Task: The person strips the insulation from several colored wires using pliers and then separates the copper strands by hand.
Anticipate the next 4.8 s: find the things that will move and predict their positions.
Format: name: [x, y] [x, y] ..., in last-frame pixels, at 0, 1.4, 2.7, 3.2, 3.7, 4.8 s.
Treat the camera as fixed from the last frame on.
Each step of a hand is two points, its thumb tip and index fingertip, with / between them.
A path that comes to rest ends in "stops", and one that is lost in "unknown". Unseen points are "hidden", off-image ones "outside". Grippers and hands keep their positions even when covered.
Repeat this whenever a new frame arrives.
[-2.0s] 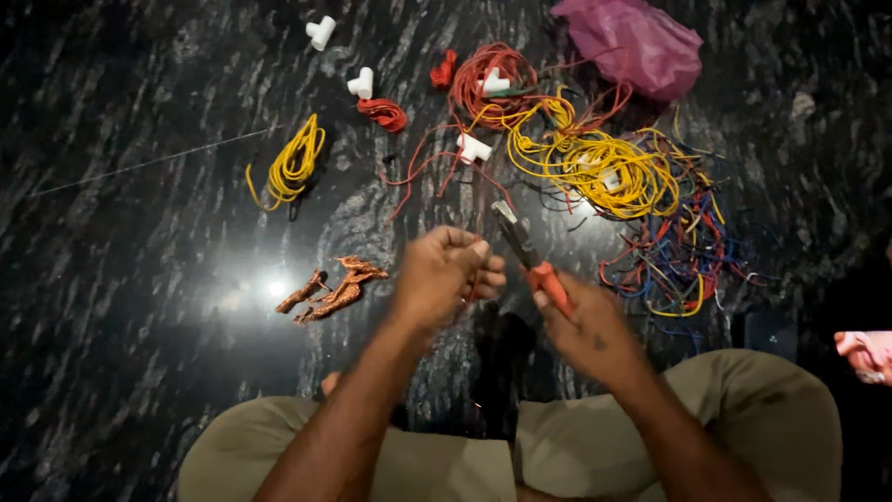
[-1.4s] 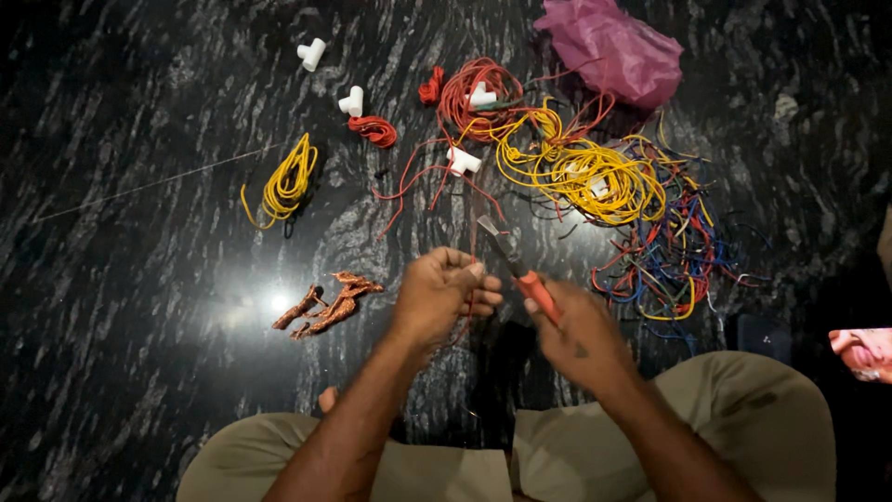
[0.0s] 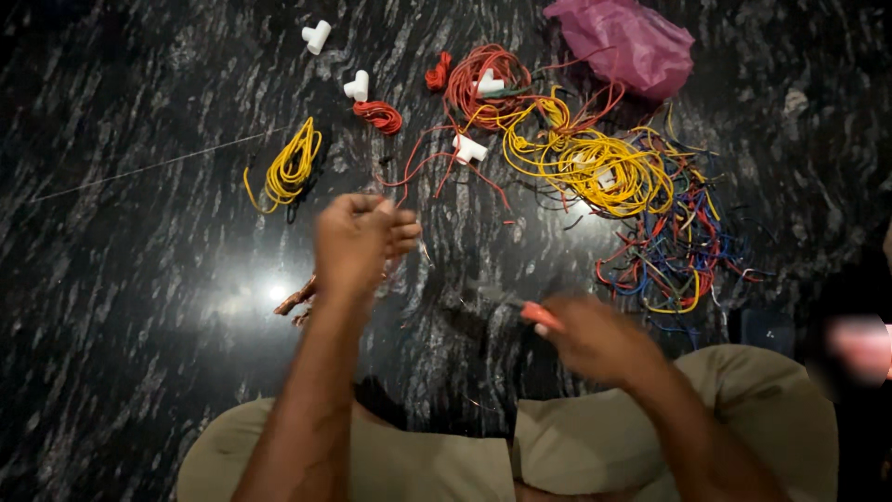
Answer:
red-handled pliers: [528, 310] [535, 270] [541, 271] [532, 276] [535, 273] [655, 238]
short red wire with exposed copper strands: [389, 212] [474, 255] [495, 272] [482, 260] [488, 263] [507, 303]
left hand: [387, 201]/[386, 200] [477, 250]/[475, 249] [499, 271]/[497, 276] [482, 251]/[482, 251] [490, 256]/[490, 256] [492, 311]/[491, 308]
right hand: [542, 331]/[539, 315] [537, 295]/[535, 267] [539, 291]/[547, 285] [531, 307]/[523, 281] [535, 292]/[527, 274] [629, 249]/[618, 252]

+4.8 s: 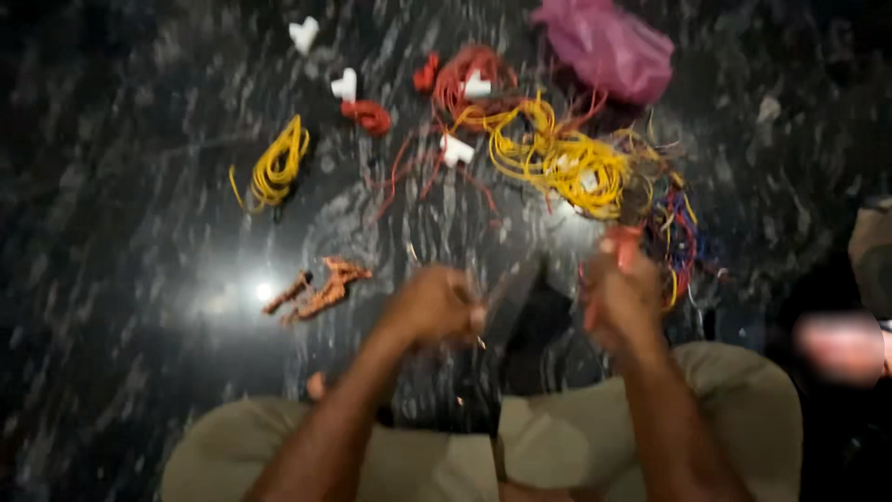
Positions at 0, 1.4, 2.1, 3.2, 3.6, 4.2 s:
red-handled pliers: [623, 244] [507, 285] [495, 279] [495, 277] [501, 276] [508, 274]
short red wire with exposed copper strands: [485, 310] [394, 235] [436, 261] [448, 276] [452, 270] [457, 273]
left hand: [470, 318]/[469, 315] [398, 222]/[396, 221] [444, 264]/[443, 261] [449, 273]/[449, 275] [456, 268]/[457, 266] [460, 272]/[460, 269]
right hand: [599, 255]/[589, 258] [529, 310]/[518, 291] [498, 302]/[494, 282] [493, 299]/[493, 287] [495, 295]/[490, 290] [504, 296]/[509, 299]

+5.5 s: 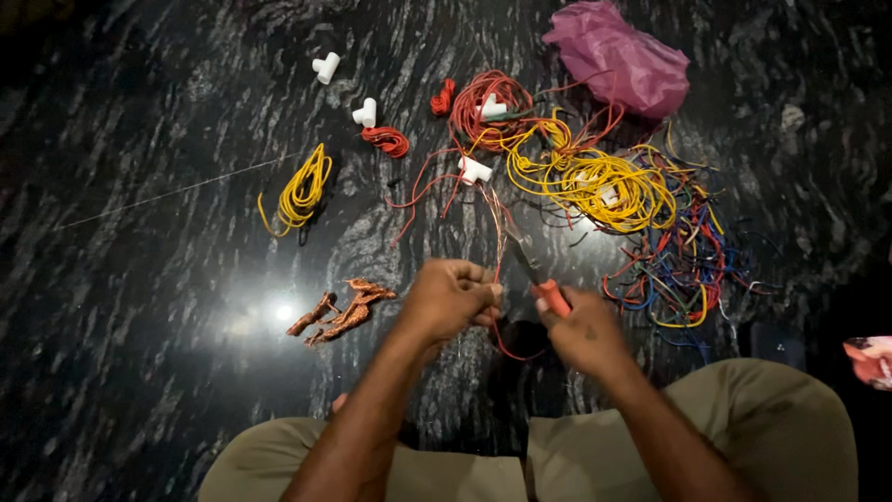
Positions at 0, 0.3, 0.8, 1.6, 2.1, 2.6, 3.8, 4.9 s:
red-handled pliers: [545, 287] [543, 290] [550, 285] [548, 287] [543, 288] [540, 290] [547, 290] [683, 250]
short red wire with exposed copper strands: [496, 287] [496, 290] [495, 291] [493, 292] [494, 291] [493, 291] [501, 293] [523, 338]
left hand: [498, 290]/[498, 289] [499, 292]/[497, 292] [496, 294]/[493, 295] [495, 293]/[492, 294] [497, 292]/[493, 293] [496, 292]/[492, 292] [503, 296]/[500, 295] [527, 352]/[525, 352]
right hand: [539, 308]/[540, 297] [537, 309]/[538, 309] [546, 311]/[539, 291] [544, 307]/[537, 300] [541, 313]/[531, 299] [538, 312]/[529, 300] [541, 310]/[539, 305] [661, 241]/[647, 258]

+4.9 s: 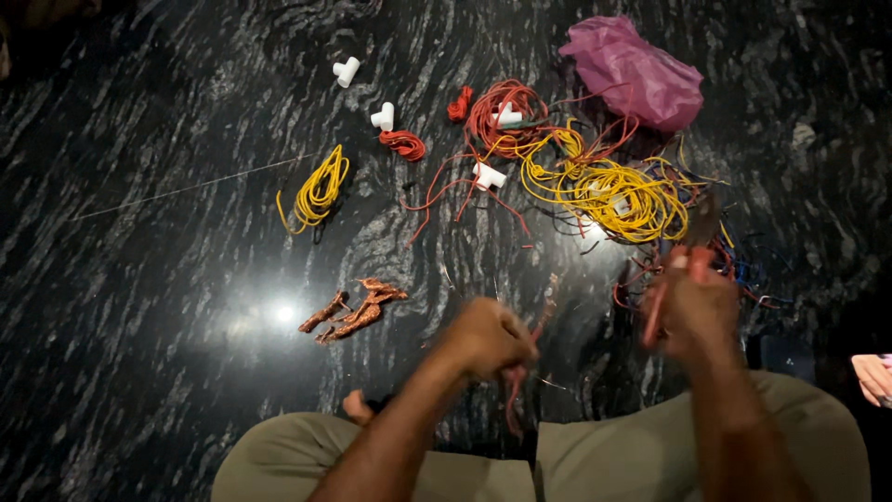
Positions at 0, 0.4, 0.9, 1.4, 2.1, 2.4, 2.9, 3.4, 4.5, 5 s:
red-handled pliers: [689, 261] [593, 294] [533, 301] [537, 298] [534, 297] [534, 301] [653, 256] [541, 317] [538, 296] [615, 258]
short red wire with exposed copper strands: [530, 343] [434, 258] [462, 267] [474, 278] [486, 285] [489, 287] [508, 316] [447, 263] [489, 290] [510, 321]
left hand: [534, 357]/[532, 356] [438, 257]/[436, 258] [466, 264]/[463, 267] [478, 278]/[472, 275] [489, 288]/[482, 287] [489, 290]/[483, 289] [514, 322]/[508, 325] [451, 260]/[446, 261] [492, 294]/[486, 292] [511, 332]/[504, 333]
right hand: [667, 251]/[652, 268] [601, 305]/[587, 294] [539, 324]/[539, 314] [535, 322]/[533, 306] [534, 315]/[531, 302] [534, 320]/[527, 305] [635, 255]/[625, 266] [554, 335]/[550, 328] [537, 315]/[536, 306] [595, 271]/[591, 279]

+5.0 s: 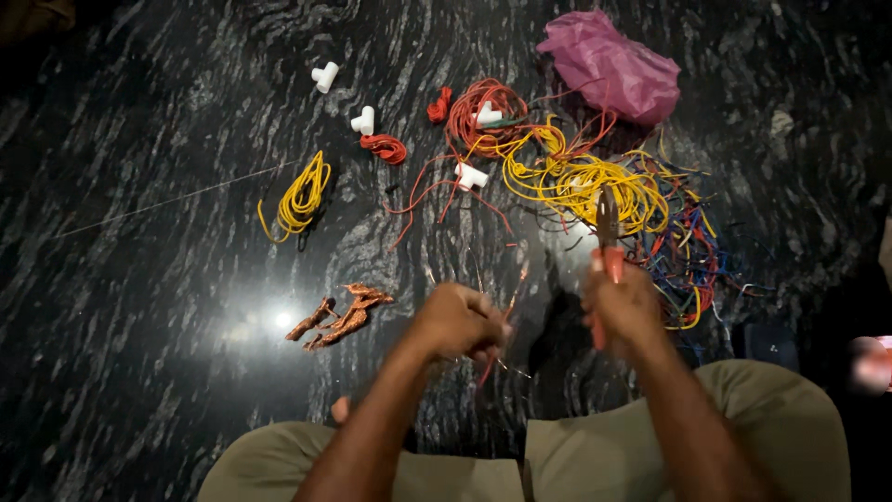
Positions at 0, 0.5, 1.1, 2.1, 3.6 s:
red-handled pliers: [608, 257] [638, 258] [533, 319] [524, 301] [521, 301]
short red wire with exposed copper strands: [503, 323] [446, 277] [451, 274] [481, 290] [479, 290]
left hand: [504, 334]/[498, 336] [449, 291]/[451, 295] [452, 275]/[448, 275] [482, 295]/[473, 292] [483, 291]/[477, 292]
right hand: [588, 270]/[585, 278] [638, 283]/[629, 290] [552, 351]/[543, 339] [523, 319]/[528, 313] [518, 322]/[514, 311]

